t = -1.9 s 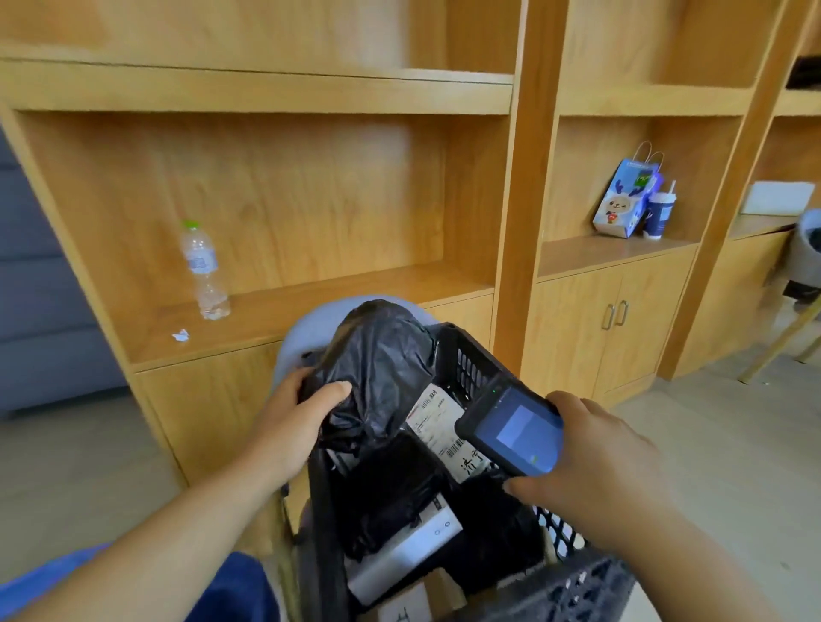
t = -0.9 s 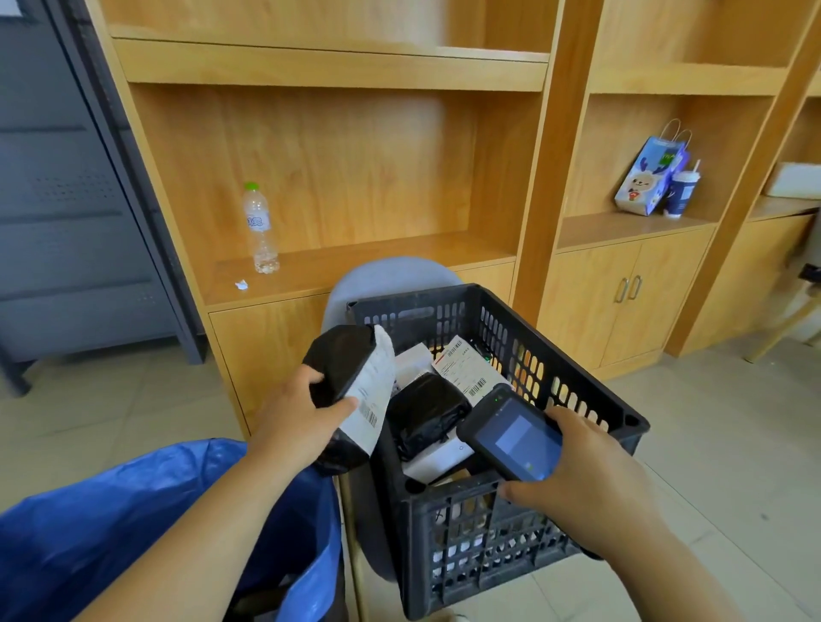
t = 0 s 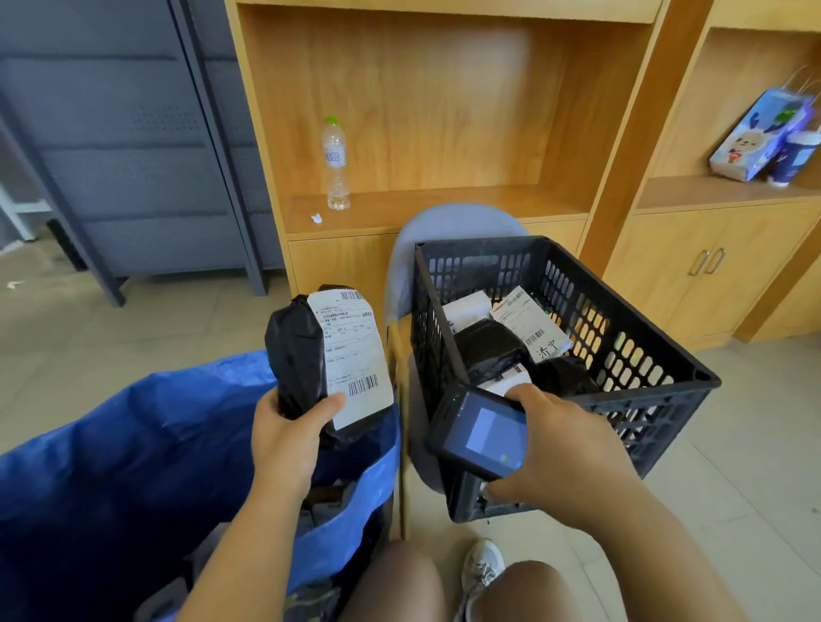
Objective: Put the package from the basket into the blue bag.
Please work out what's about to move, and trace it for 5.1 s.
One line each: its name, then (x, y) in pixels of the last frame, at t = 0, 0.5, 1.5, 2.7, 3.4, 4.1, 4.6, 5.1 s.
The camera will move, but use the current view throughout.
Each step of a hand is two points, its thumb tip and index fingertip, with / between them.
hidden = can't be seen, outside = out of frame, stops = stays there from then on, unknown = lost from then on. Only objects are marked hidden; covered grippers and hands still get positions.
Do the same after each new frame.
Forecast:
handheld barcode scanner: (482, 432) (456, 436) (296, 458) (491, 323) (596, 322) (596, 317) (628, 317) (639, 343)
rounded black plastic parcel: (330, 364) (302, 379) (202, 556) hidden hidden hidden hidden hidden
crumpled black plastic parcel: (490, 349) (490, 349) hidden hidden (484, 358) (479, 335) (510, 340) (530, 388)
left hand: (342, 399)/(320, 377) (307, 409)/(288, 396) (197, 556)/(184, 572) (378, 350)/(373, 354) (512, 362)/(522, 331) (506, 332)/(499, 316) (518, 297)/(495, 274) (527, 382)/(501, 350)
right hand: (477, 487)/(499, 392) (455, 488)/(476, 405) (295, 489)/(312, 435) (477, 368)/(508, 300) (586, 346)/(614, 313) (585, 339)/(614, 308) (611, 342)/(649, 309) (621, 367)/(662, 332)

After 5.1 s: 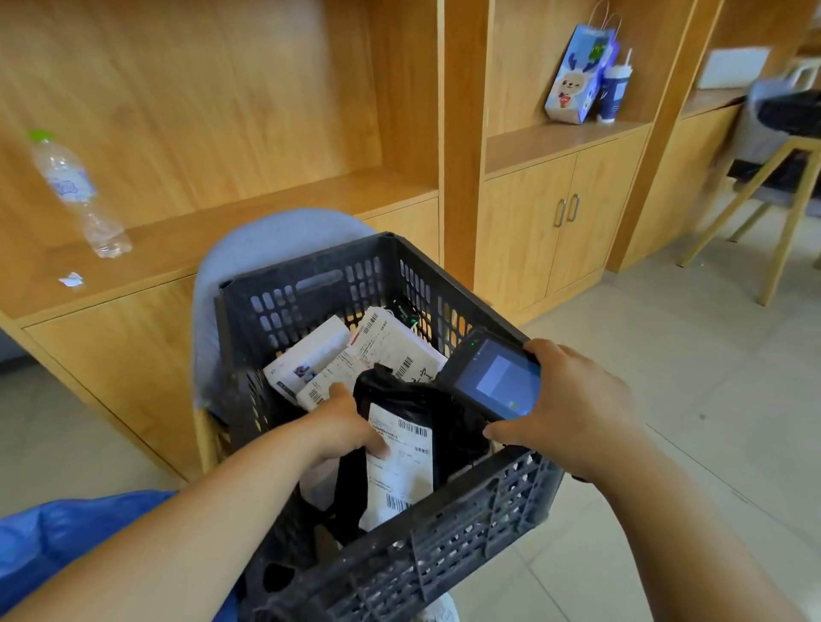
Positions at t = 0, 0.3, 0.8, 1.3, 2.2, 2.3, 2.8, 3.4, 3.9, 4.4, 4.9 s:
handheld barcode scanner: (494, 378) (493, 385) (433, 443) outside outside outside outside outside (164, 553) (460, 369) (458, 349)
crumpled black plastic parcel: (395, 451) (387, 438) (129, 439) outside outside outside outside outside hidden hidden hidden
white box with shipping label: (321, 481) (321, 481) (321, 481) (321, 481) (321, 481) (321, 481) (321, 481) (321, 481) (321, 481) (321, 481) (370, 437)
left hand: (386, 451)/(354, 404) (381, 433)/(374, 418) (148, 422)/(119, 401) outside outside outside outside outside outside (372, 427)/(360, 417) (389, 443)/(415, 419)
right hand: (478, 426)/(520, 351) (475, 435)/(517, 362) (401, 531)/(472, 392) outside outside outside outside outside outside/(205, 482) (448, 424)/(487, 342) (449, 384)/(480, 328)

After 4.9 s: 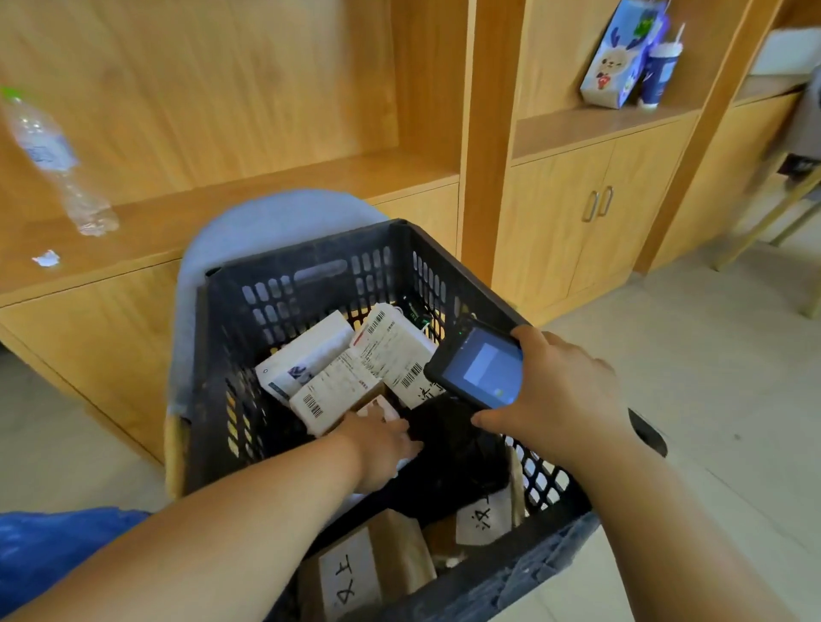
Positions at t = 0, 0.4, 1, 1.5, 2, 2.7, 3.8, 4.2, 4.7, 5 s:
handheld barcode scanner: (480, 365) (479, 366) (526, 327) (556, 347) (562, 366) outside outside outside outside outside
white box with shipping label: (368, 455) (333, 431) (412, 410) (469, 435) (383, 387) hidden hidden outside outside outside
left hand: (390, 465)/(421, 437) (381, 442)/(386, 406) (384, 353)/(372, 312) (471, 463)/(445, 396) (387, 379)/(357, 353) outside outside outside outside outside
right hand: (466, 410)/(508, 340) (465, 408)/(509, 338) (497, 383)/(568, 300) (527, 403)/(594, 332) (520, 438)/(603, 347) outside outside outside outside outside

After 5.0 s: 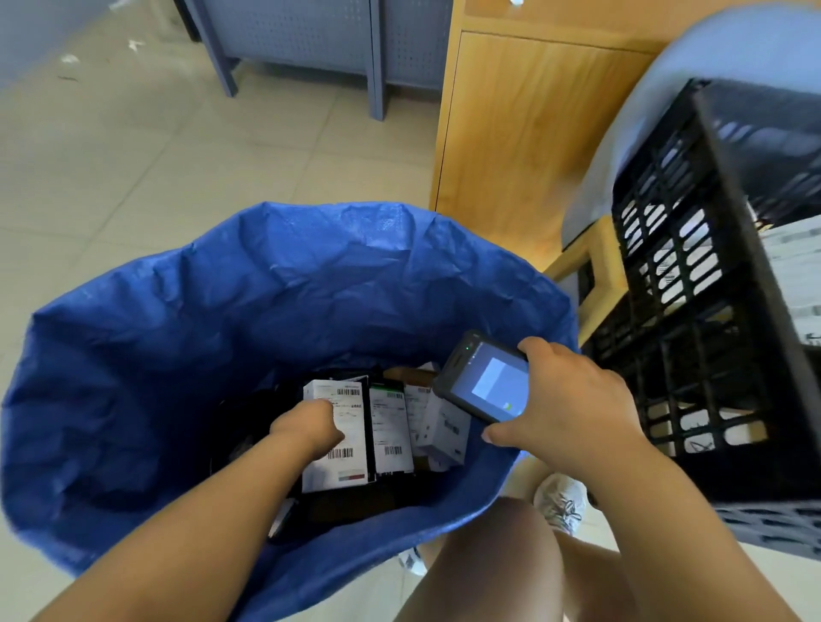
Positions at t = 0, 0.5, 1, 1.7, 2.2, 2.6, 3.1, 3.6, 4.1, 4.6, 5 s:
handheld barcode scanner: (488, 380) (682, 367) outside outside outside outside outside outside (630, 537) (596, 509) (538, 415)
white box with shipping label: (335, 435) (335, 485) stops
white box with label and handwriting: (795, 276) (795, 276) (795, 276) (820, 297) (764, 313) outside outside (525, 339) (397, 399) (367, 394) (348, 389)
left hand: (337, 431)/(330, 423) (418, 366)/(399, 354) (805, 315)/(760, 293) (810, 275)/outside (782, 296)/outside outside outside (511, 352)/(488, 313) (388, 428)/(354, 382) (360, 405)/(332, 374) (359, 380)/(322, 377)
right hand: (479, 429)/(517, 359) (659, 454)/(750, 353) outside outside outside outside outside outside outside/(677, 486) (575, 600)/(638, 481) (523, 479)/(575, 392)

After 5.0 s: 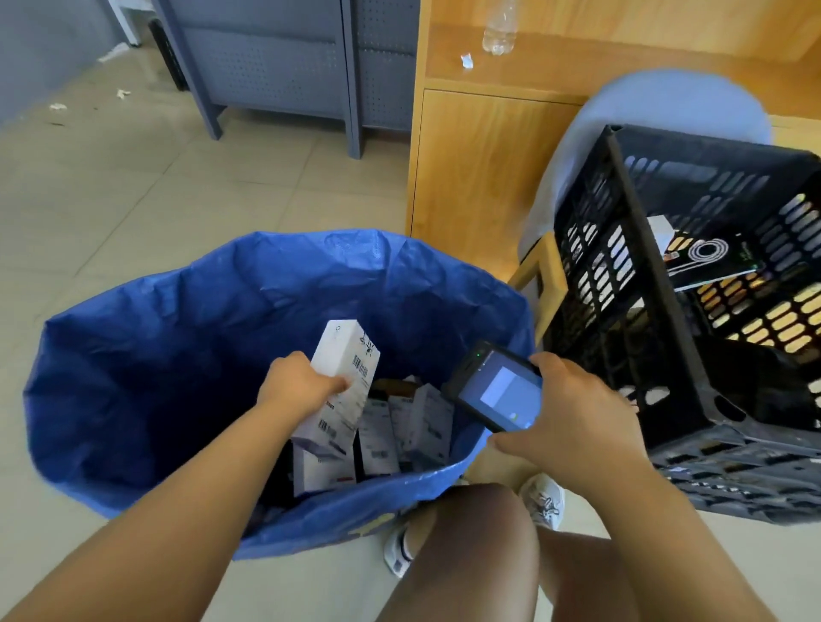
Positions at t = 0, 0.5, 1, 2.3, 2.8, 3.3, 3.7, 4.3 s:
handheld barcode scanner: (496, 389) (484, 370) (501, 371) outside outside outside outside outside
white box with label and handwriting: (337, 389) (366, 428) (399, 428) stops
flat black plastic parcel: (754, 381) (754, 381) (754, 381) (754, 381) (727, 400) (725, 356) (684, 342) (627, 350)
left hand: (347, 379)/(313, 379) (360, 423)/(343, 407) (369, 421)/(362, 420) (800, 360)/(778, 337) (724, 417)/(775, 376) (760, 341)/(771, 332) (745, 357)/(728, 317) (674, 356)/(630, 300)
right hand: (486, 440)/(525, 369) (476, 408)/(508, 346) (494, 411)/(527, 354) outside outside outside outside outside

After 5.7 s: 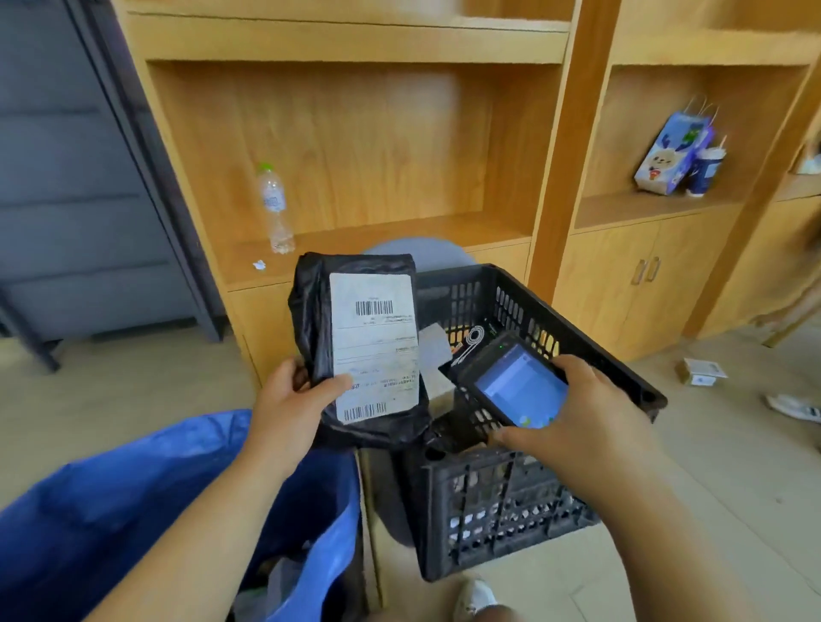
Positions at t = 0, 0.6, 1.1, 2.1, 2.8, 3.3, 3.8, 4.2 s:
handheld barcode scanner: (511, 382) (306, 537) (287, 542) (259, 528) (297, 461) (497, 383) (589, 370) (574, 369)
flat black plastic parcel: (362, 349) (129, 547) (123, 555) outside outside hidden hidden hidden
left hand: (348, 379)/(334, 360) (143, 578)/(101, 562) (133, 588)/(90, 575) outside (206, 555)/(194, 549) (386, 411)/(373, 410) (491, 448)/(509, 423) (479, 477)/(495, 461)
right hand: (493, 430)/(548, 360) (295, 617)/(336, 494) (278, 620)/(312, 496) (251, 572)/(280, 495) (294, 511)/(316, 425) (489, 435)/(521, 359) (579, 402)/(614, 362) (569, 399)/(597, 359)

